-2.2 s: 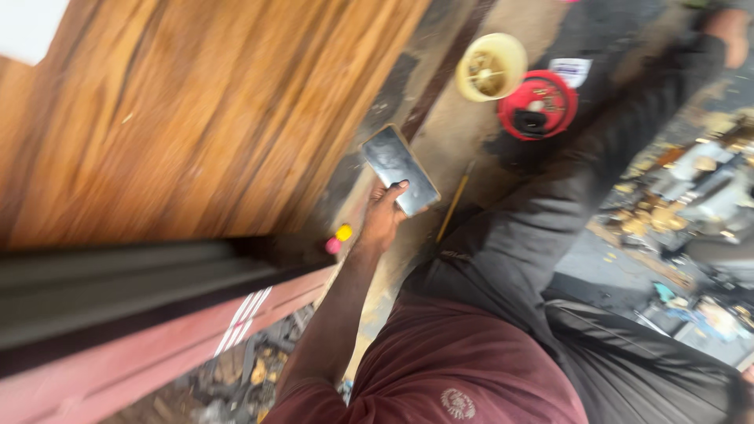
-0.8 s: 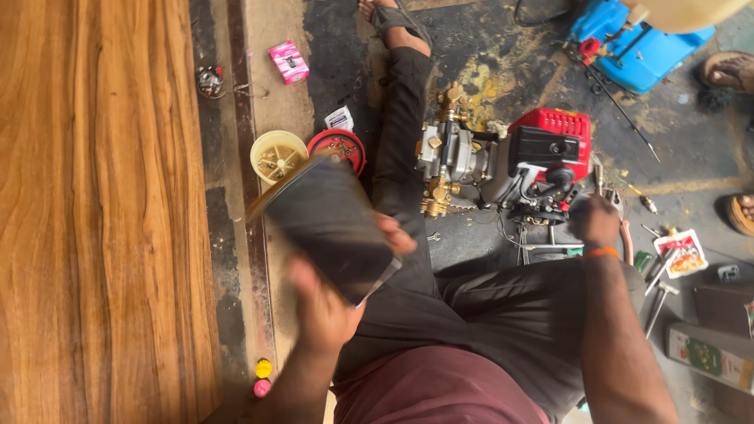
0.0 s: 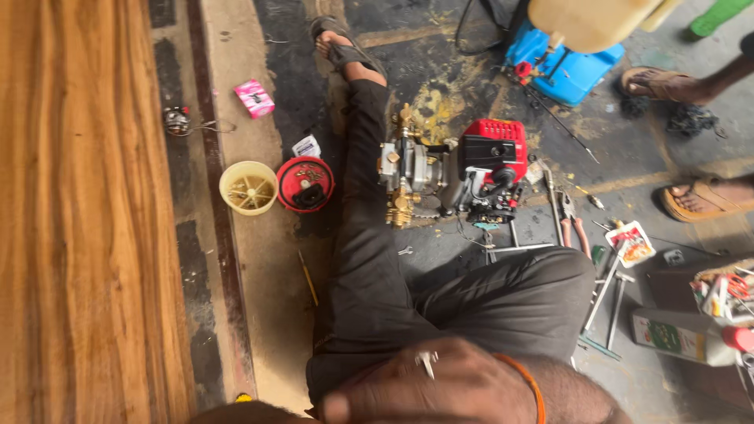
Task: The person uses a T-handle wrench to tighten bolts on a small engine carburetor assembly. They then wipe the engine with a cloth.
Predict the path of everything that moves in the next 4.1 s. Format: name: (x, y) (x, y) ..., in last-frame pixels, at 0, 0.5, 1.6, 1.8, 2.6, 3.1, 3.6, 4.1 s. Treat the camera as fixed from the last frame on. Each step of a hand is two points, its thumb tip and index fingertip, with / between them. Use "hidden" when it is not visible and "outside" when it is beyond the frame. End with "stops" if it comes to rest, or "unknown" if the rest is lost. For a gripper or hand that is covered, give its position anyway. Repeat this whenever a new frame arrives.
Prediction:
blue and white cloth rag: hidden hidden (415, 187) (424, 116) (408, 173) (600, 206) (558, 185) (426, 146)
small red engine with brass pump: (457, 171) (457, 171) (478, 167) (473, 165) stops
left hand: (268, 315)/(300, 226) (364, 149)/(353, 123) (439, 204)/(386, 173) (447, 201)/(387, 174) (435, 203)/(417, 189) (408, 155)/(376, 149) (410, 134)/(377, 135) (451, 186)/(391, 170)
right hand: outside/(362, 379) outside (424, 183)/(414, 168) (425, 134)/(425, 121) (423, 170)/(417, 161) (620, 184)/(595, 195) (573, 174)/(559, 162) (440, 163)/(440, 157)

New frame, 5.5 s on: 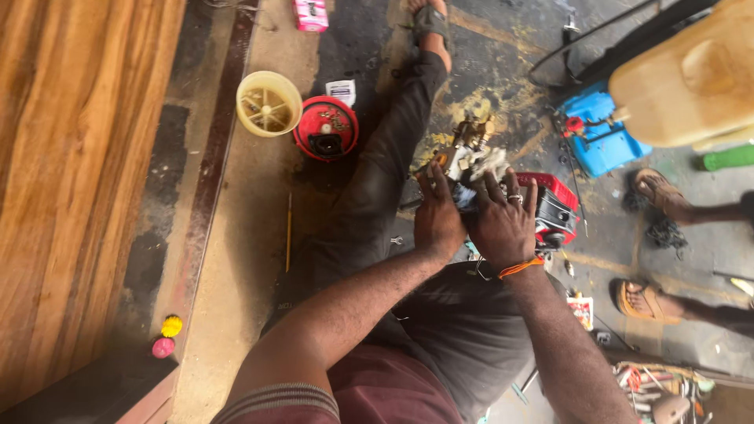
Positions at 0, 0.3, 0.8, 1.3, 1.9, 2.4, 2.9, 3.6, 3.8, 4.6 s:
blue and white cloth rag: (477, 177) (476, 172) (582, 203) (478, 177) (497, 196) (493, 193) (489, 206) (549, 238) (556, 183) (499, 168)
left hand: (457, 218)/(427, 163) (466, 212)/(430, 162) (472, 217)/(431, 163) (470, 219)/(431, 163) (459, 219)/(432, 159) (474, 219)/(433, 164) (470, 221)/(432, 162) (478, 216)/(434, 164) stops
right hand: (466, 213)/(474, 185) (484, 195)/(485, 164) (575, 205)/(575, 191) (475, 212)/(484, 175) (498, 226)/(509, 212) (505, 212)/(518, 196) (486, 226)/(502, 218) (547, 244)/(558, 227) (538, 191)/(569, 177) (499, 171)/(500, 171)

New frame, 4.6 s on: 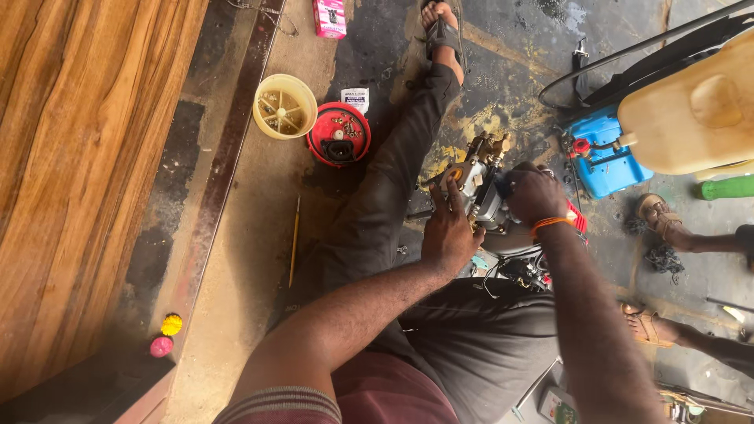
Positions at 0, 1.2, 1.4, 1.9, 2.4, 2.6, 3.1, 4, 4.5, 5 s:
blue and white cloth rag: (507, 185) (512, 194) (519, 201) (508, 193) (512, 192) (536, 175) (516, 197) (503, 181) (518, 173) (579, 343)
right hand: (507, 188)/(507, 187) (495, 246)/(500, 200) (509, 260)/(511, 205) (490, 248)/(507, 190) (523, 207)/(513, 194) (549, 186)/(536, 168) (504, 230)/(502, 220) (498, 193)/(495, 186) (523, 183)/(533, 173) (605, 346)/(593, 328)

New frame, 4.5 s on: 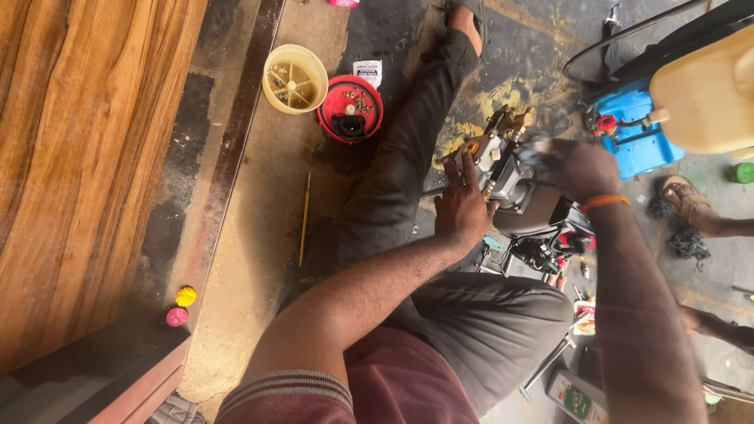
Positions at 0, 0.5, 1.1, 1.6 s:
blue and white cloth rag: (536, 151) (592, 327) (445, 260) (419, 273)
left hand: (497, 203)/(459, 150) (496, 202)/(448, 149) (454, 258)/(441, 260) (431, 257)/(416, 264)
right hand: (542, 161)/(553, 151) (619, 330)/(607, 312) (437, 308)/(448, 277) (463, 327)/(442, 305)

